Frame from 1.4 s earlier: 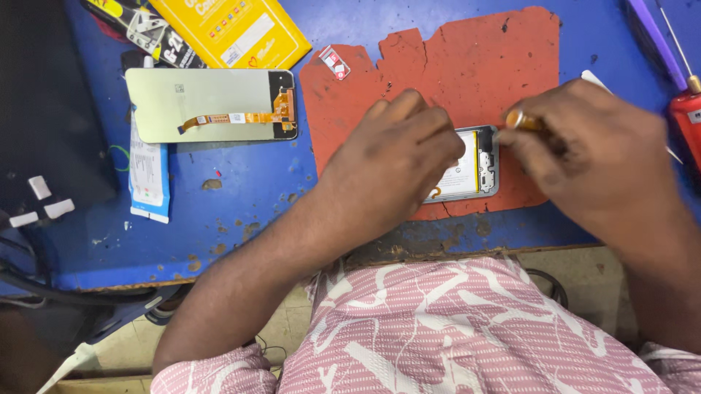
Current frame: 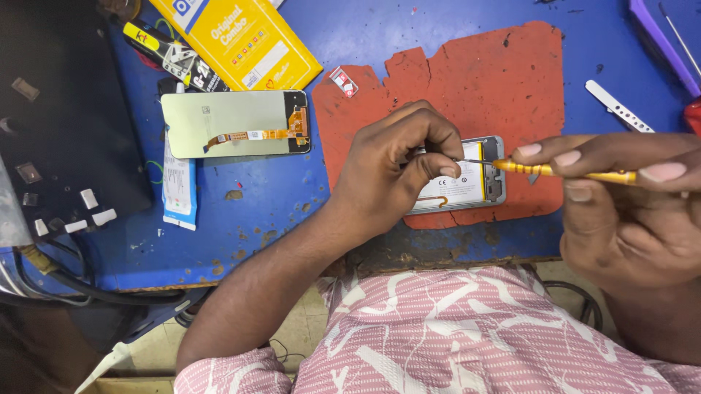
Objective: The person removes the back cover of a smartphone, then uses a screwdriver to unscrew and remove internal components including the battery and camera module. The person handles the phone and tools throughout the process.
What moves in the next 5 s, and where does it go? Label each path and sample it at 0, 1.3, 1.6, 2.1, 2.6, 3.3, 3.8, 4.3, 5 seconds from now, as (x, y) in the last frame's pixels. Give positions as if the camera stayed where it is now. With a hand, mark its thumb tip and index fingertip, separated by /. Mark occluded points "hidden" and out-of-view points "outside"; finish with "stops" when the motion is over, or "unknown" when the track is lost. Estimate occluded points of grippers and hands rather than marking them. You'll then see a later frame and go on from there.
gold precision screwdriver: (570, 172) (575, 177) (595, 162) (600, 167) (564, 180) (573, 159) (550, 169) (531, 162) (533, 161)
left hand: (457, 164)/(447, 154) (451, 162)/(447, 149) (453, 167)/(447, 154) (441, 153)/(437, 144) (457, 165)/(446, 155) (459, 182)/(476, 136) (450, 172)/(465, 147) (460, 172)/(464, 162) (456, 165)/(464, 153)
right hand: (576, 168)/(576, 166) (571, 167)/(614, 149) (606, 158)/(652, 137) (586, 164)/(638, 146) (547, 172)/(560, 184) (553, 172)/(591, 135) (537, 173)/(555, 161) (528, 175)/(547, 165) (516, 172)/(527, 160)

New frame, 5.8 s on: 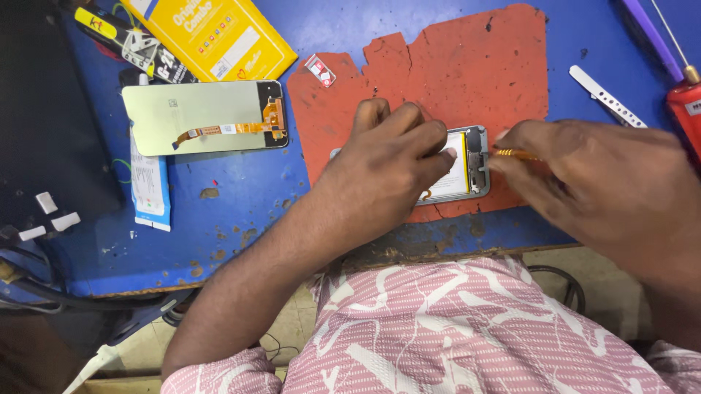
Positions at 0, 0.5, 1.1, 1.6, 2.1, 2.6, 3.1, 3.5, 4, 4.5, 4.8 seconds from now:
gold precision screwdriver: (524, 155) (567, 137) (533, 139) (556, 151) (573, 161) (560, 176) (558, 179) (542, 181) (539, 181) (505, 177) (522, 174)
left hand: (427, 178)/(441, 163) (424, 175)/(427, 174) (414, 156)/(436, 143) (436, 172)/(456, 148) (457, 180)/(453, 168) (456, 178)/(450, 168) (452, 197)/(471, 144) (437, 177)/(446, 146) (437, 177)/(445, 146) (424, 152)/(434, 120) (341, 84)/(342, 75)
right hand: (505, 170)/(516, 145) (525, 139)/(569, 109) (505, 150)/(555, 119) (529, 153)/(586, 131) (534, 156)/(567, 139) (519, 175)/(550, 158) (524, 179)/(557, 155) (520, 185)/(556, 175) (519, 187)/(555, 179) (496, 191)/(527, 168) (503, 182)/(532, 156)

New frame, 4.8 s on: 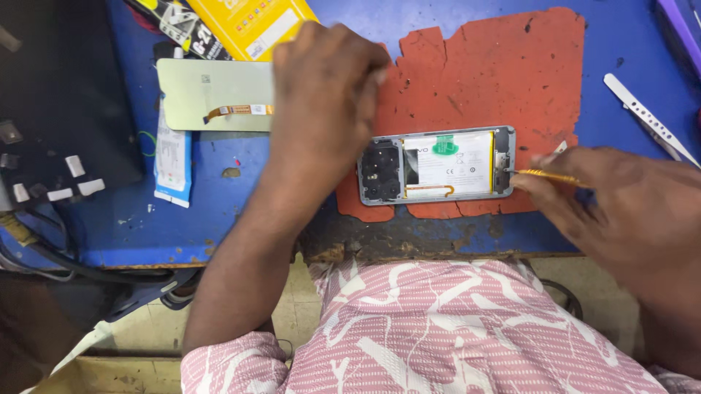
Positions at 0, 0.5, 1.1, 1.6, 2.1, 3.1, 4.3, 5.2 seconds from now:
gold precision screwdriver: (553, 176) (553, 169) (584, 162) (612, 154) (645, 151) (603, 163) (589, 147) (565, 139)
left hand: (382, 70)/(385, 60) (392, 93)/(394, 91) (397, 83)/(391, 77) (392, 93)/(395, 80) (471, 126)/(462, 105) (492, 156)/(486, 106) (483, 188)/(506, 125) (396, 90)/(397, 80)
right hand: (532, 183)/(565, 159) (525, 180)/(547, 159) (522, 190)/(534, 167) (559, 157)/(568, 136) (602, 146)/(620, 135) (553, 158)/(624, 131) (562, 141)/(608, 133) (531, 143)/(537, 137)

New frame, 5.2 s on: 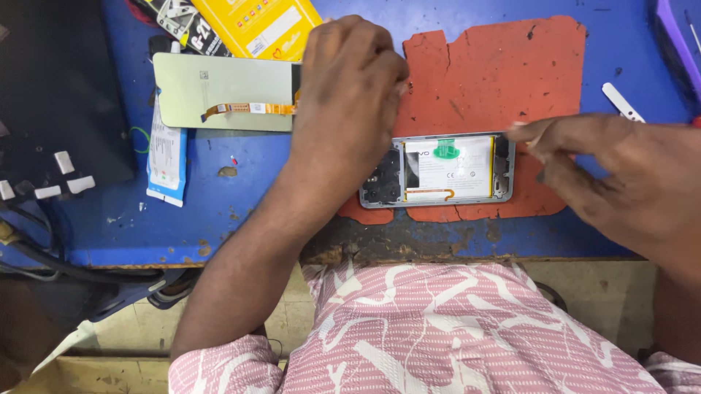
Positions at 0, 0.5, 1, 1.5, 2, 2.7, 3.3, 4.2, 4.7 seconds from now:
gold precision screwdriver: (568, 138) (555, 133) (557, 138) (634, 138) (574, 161) (604, 188) (572, 200) (642, 192) (628, 187)
left hand: (397, 89)/(399, 78) (395, 87)/(398, 80) (462, 117)/(446, 106) (465, 132)/(462, 126) (469, 138)/(471, 128) (455, 174)/(474, 116) (455, 173)/(469, 126) (500, 168)/(504, 155) (504, 161)/(504, 117)
right hand: (534, 142)/(539, 137) (512, 130)/(529, 114) (520, 137)/(536, 121) (573, 137)/(648, 102) (535, 159)/(594, 153) (554, 199)/(583, 180) (545, 206)/(584, 188) (597, 185)/(675, 174) (570, 180)/(661, 156)

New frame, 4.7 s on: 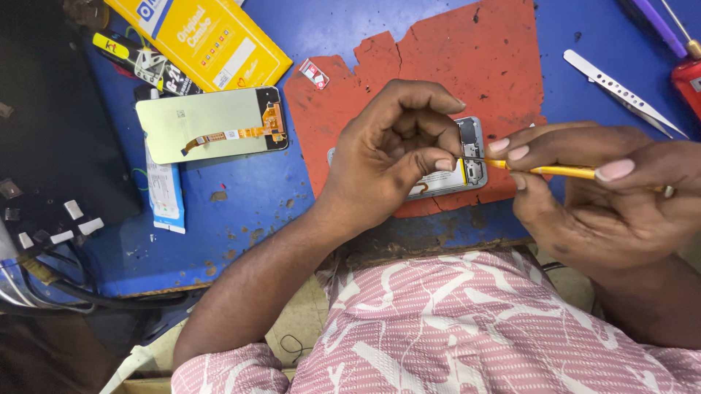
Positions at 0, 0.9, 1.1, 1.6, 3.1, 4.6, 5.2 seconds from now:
gold precision screwdriver: (567, 171) (549, 184) (532, 190) (524, 195) hidden (549, 162) (569, 184)
left hand: (452, 158)/(446, 114) (442, 196)/(501, 125) (457, 207)/(503, 129) (458, 205)/(501, 128) (393, 111)/(378, 109) (450, 160)/(437, 92) (445, 159)/(462, 115)
right hand: (520, 168)/(583, 138) (522, 185)/(563, 157) (509, 193)/(542, 173) (498, 195)/(537, 189) (466, 217)/(469, 200) (515, 166)/(553, 143) (535, 176)/(583, 143)

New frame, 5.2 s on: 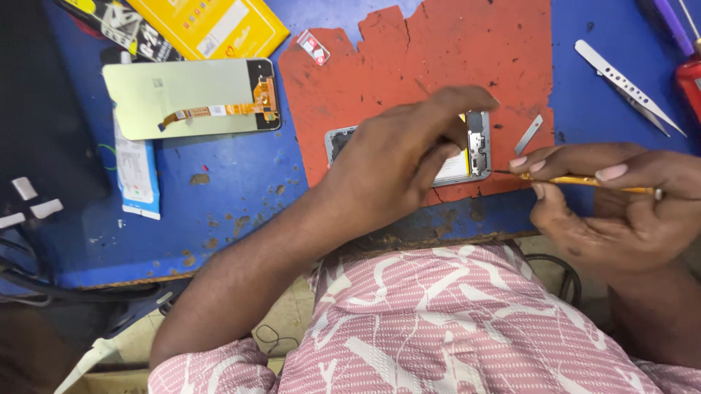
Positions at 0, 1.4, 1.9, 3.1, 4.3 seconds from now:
gold precision screwdriver: (580, 182) (534, 186) (520, 180) (587, 152) (483, 146)
left hand: (452, 151)/(477, 104) (449, 157)/(493, 113) (420, 122)/(446, 92) (448, 156)/(457, 74) (384, 163)/(349, 87)
right hand: (544, 172)/(600, 140) (513, 193)/(540, 183) (499, 192)/(525, 173) (531, 146)/(557, 134) (452, 148)/(475, 126)

